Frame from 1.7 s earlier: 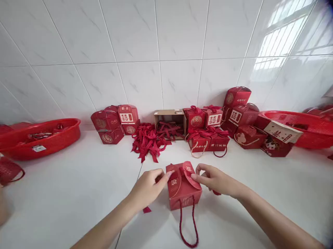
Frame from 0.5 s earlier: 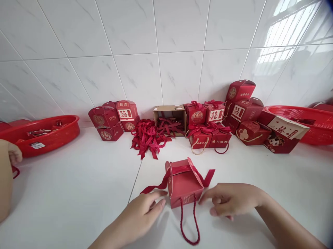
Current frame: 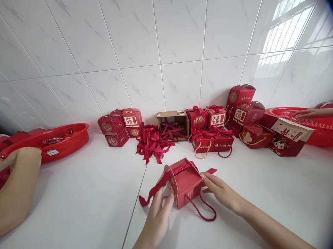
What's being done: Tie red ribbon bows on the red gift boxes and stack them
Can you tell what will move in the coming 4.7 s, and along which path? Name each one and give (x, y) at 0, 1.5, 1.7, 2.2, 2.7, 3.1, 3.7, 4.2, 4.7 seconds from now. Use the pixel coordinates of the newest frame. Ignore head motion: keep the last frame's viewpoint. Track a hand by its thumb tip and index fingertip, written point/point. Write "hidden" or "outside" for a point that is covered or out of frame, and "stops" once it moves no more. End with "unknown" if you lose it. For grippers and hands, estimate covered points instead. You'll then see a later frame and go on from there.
red gift box with cord handle: (185, 184) (189, 207) (189, 207) (189, 207) (189, 207) (189, 207) (187, 197) stops
red satin ribbon: (174, 172) (186, 188) (186, 189) (185, 189) (183, 154) (182, 158) (185, 184) (186, 184) (182, 186)
left hand: (172, 190)/(171, 179) (153, 139)/(154, 132) (157, 135)/(162, 129) (180, 139)/(186, 149) (187, 153)/(187, 158) (182, 155)/(187, 168) (127, 200)/(125, 209) (163, 186)/(164, 182) (177, 189)/(175, 180)
right hand: (201, 173)/(193, 181) (220, 139)/(219, 139) (217, 132)/(211, 136) (202, 131)/(200, 134) (194, 152)/(186, 155) (199, 154)/(183, 157) (243, 181)/(254, 192) (206, 190)/(201, 163) (194, 199)/(184, 174)

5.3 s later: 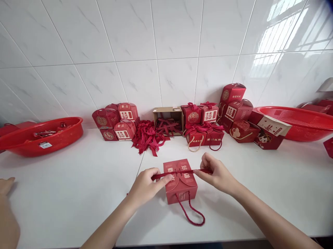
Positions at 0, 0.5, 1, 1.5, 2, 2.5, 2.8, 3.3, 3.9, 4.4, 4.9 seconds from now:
red gift box with cord handle: (180, 181) (181, 183) (185, 196) (181, 192) (179, 195) (175, 191) (175, 188) (174, 193) (174, 191) (179, 174) (196, 120)
red satin ribbon: (178, 172) (179, 174) (181, 173) (178, 178) (176, 185) (175, 178) (175, 175) (169, 177) (168, 174) (182, 161) (196, 112)
left hand: (171, 175)/(157, 183) (165, 182)/(164, 192) (173, 181)/(187, 165) (166, 172)/(169, 176) (167, 178)/(161, 188) (161, 169)/(157, 174) (162, 169)/(161, 167) (164, 181)/(165, 184) (156, 181)/(159, 187) (169, 178)/(168, 170) (165, 170)/(166, 167)
right hand: (194, 169)/(203, 167) (194, 162)/(197, 169) (184, 182)/(184, 179) (195, 187)/(202, 189) (198, 187)/(206, 190) (200, 193)/(207, 197) (199, 186)/(200, 184) (174, 178)/(169, 179) (175, 178)/(170, 180) (188, 191)/(185, 154) (192, 123)/(207, 111)

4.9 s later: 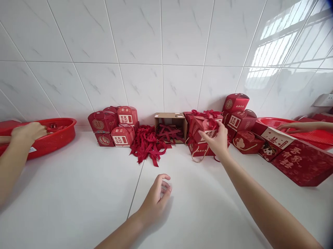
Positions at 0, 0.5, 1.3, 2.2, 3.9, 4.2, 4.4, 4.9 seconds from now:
red gift box with cord handle: (123, 136) (123, 136) (123, 136) (123, 137) (180, 178) (185, 175) (187, 175) (184, 178)
red satin ribbon: hidden hidden hidden (171, 173) hidden (229, 183) (228, 183) (222, 183)
left hand: (172, 186)/(171, 181) (158, 171)/(159, 160) (156, 170)/(160, 171) (130, 146)/(123, 143) (170, 200)/(170, 162) (173, 178)/(173, 157) (183, 176)/(185, 164) (185, 164)/(189, 163)
right hand: (201, 132)/(216, 120) (179, 172)/(175, 158) (181, 178)/(174, 166) (181, 183)/(178, 193) unknown

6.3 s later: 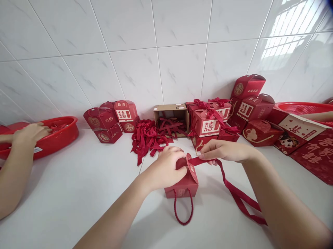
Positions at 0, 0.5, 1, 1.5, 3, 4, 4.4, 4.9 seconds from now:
red gift box with cord handle: (183, 180) (181, 179) (181, 178) (181, 178) (188, 191) (192, 202) (188, 212) (187, 206)
red satin ribbon: (229, 187) (225, 189) (216, 176) (203, 173) (203, 188) (193, 187) (186, 197) (176, 192)
left hand: (187, 167)/(191, 166) (179, 155)/(180, 163) (175, 171)/(165, 172) (166, 159)/(172, 156) (178, 164)/(178, 155) (180, 176)/(173, 182) (168, 200)/(150, 214) (153, 202)/(143, 214)
right hand: (201, 160)/(215, 164) (189, 157)/(196, 164) (204, 135)/(204, 145) (226, 134)/(222, 149) (177, 163)/(180, 169) (208, 183)/(209, 186) (203, 196)/(218, 205) (217, 189)/(214, 188)

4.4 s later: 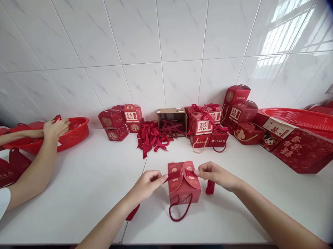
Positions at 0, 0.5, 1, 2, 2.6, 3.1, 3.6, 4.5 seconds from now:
red satin ribbon: (183, 174) (176, 173) (170, 176) (172, 171) (167, 171) (162, 170) (165, 168) (176, 166)
left hand: (170, 174)/(157, 186) (159, 179)/(151, 189) (122, 183)/(127, 192) (153, 174)/(151, 174) unknown
right hand: (194, 171)/(206, 180) (207, 173)/(205, 173) (210, 177)/(206, 194) (208, 169)/(209, 161) (219, 161)/(221, 161) (234, 156)/(242, 153) (197, 181)/(201, 199) (216, 149)/(217, 146)

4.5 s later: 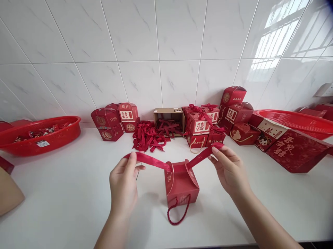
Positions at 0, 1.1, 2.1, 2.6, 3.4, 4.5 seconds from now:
red gift box with cord handle: (181, 184) (187, 187) (186, 187) (184, 184) (185, 183) (194, 196)
red satin ribbon: (174, 167) (185, 171) (183, 148) (183, 157) (182, 172) (190, 174)
left hand: (137, 153)/(141, 158) (170, 116)/(175, 117) (177, 140)/(174, 116) (149, 153)/(149, 141) (175, 173)/(170, 181) (183, 180)/(192, 180)
right hand: (215, 149)/(216, 146) (210, 122)/(210, 119) (197, 142)/(187, 144) (223, 147)/(217, 145) (191, 167)/(197, 178) (189, 176)/(193, 182)

